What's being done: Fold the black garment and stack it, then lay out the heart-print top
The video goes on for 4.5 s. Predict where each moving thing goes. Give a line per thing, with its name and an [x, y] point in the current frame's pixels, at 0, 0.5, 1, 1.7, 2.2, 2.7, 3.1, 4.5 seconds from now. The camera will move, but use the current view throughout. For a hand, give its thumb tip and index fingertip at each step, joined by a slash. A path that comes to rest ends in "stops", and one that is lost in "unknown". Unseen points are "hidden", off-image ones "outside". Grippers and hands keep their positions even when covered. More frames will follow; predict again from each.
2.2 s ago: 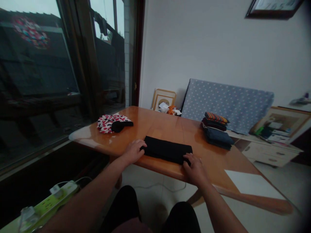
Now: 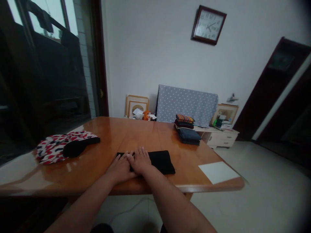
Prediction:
black garment: [150, 162] [150, 162] [150, 162] [150, 162] [146, 164] [145, 163] [144, 165] [143, 165]
left hand: [139, 174]/[137, 154] [140, 173]/[137, 155] [143, 166]/[140, 154] [149, 167]/[147, 155] [150, 168]/[148, 155] stops
right hand: [128, 154]/[136, 149] [149, 157]/[158, 150] unknown

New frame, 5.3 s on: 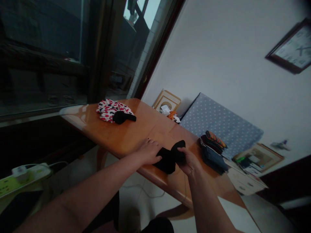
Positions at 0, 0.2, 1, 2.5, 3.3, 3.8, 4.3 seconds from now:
black garment: [167, 159] [164, 157] [153, 154] [161, 155] stops
left hand: [162, 159]/[163, 151] [159, 162]/[159, 154] [147, 139]/[147, 138] [163, 153]/[163, 145] [163, 155]/[161, 144] [163, 154]/[162, 144] [156, 155]/[157, 147]
right hand: [177, 150]/[177, 149] [169, 147]/[171, 146] [157, 148]/[156, 146] [180, 156]/[177, 156] [162, 151]/[165, 144] [167, 152]/[169, 146] [172, 167]/[172, 155]

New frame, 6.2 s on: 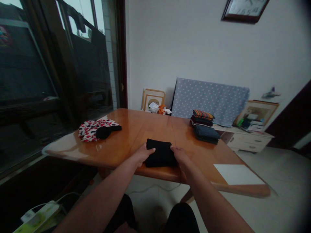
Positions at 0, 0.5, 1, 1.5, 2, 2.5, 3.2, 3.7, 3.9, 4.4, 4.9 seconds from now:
left hand: [156, 149]/[155, 144] [155, 160]/[159, 151] [160, 152]/[163, 148] [158, 158]/[162, 152] [155, 160]/[161, 155] [154, 162]/[160, 154] [156, 166]/[161, 157] [159, 170]/[163, 159] [159, 170]/[163, 159] [161, 161]/[161, 157] [161, 160]/[159, 159]
right hand: [172, 146]/[169, 150] [180, 159]/[179, 153] [167, 158]/[173, 156] [171, 161]/[173, 155] [175, 160]/[173, 154] [176, 162]/[174, 154] [178, 165]/[177, 161] [187, 162]/[183, 160] [179, 165]/[176, 157] [176, 164]/[174, 154] [175, 160]/[172, 154]

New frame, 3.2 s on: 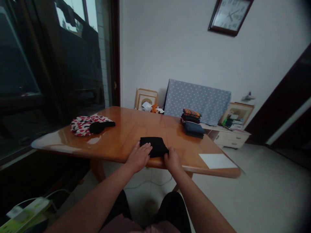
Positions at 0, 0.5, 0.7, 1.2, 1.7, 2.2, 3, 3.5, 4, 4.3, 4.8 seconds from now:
left hand: [149, 155]/[153, 148] [152, 159]/[155, 150] [152, 159]/[155, 150] [153, 151]/[154, 148] [153, 150]/[151, 150] [151, 154]/[153, 148] [144, 143]/[147, 142] [152, 144]/[152, 139] [153, 146]/[151, 139] [151, 144]/[150, 138] [148, 146]/[146, 142]
right hand: [168, 155]/[167, 152] [176, 152]/[173, 151] [169, 154]/[166, 147] [167, 153]/[165, 145] [166, 150]/[164, 146] [163, 155]/[164, 149] [166, 145]/[164, 141] [155, 139]/[157, 137] [156, 143]/[157, 140] [159, 140]/[159, 139] [162, 142]/[165, 148]

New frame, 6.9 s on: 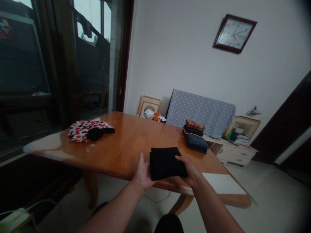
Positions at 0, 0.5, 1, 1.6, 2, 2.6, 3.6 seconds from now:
black garment: [167, 163] [167, 169] [177, 168] [177, 163] [173, 163] stops
left hand: [145, 152]/[163, 155] [159, 158]/[158, 153] [172, 158]/[171, 150] [171, 160]/[169, 148] [169, 163]/[169, 149] [168, 165]/[168, 151] [170, 161]/[169, 153]
right hand: [176, 158]/[174, 158] [178, 165]/[177, 162] [189, 168]/[186, 161] [188, 165]/[188, 154] [178, 165]/[176, 155] [174, 165]/[172, 154] [177, 160]/[175, 153]

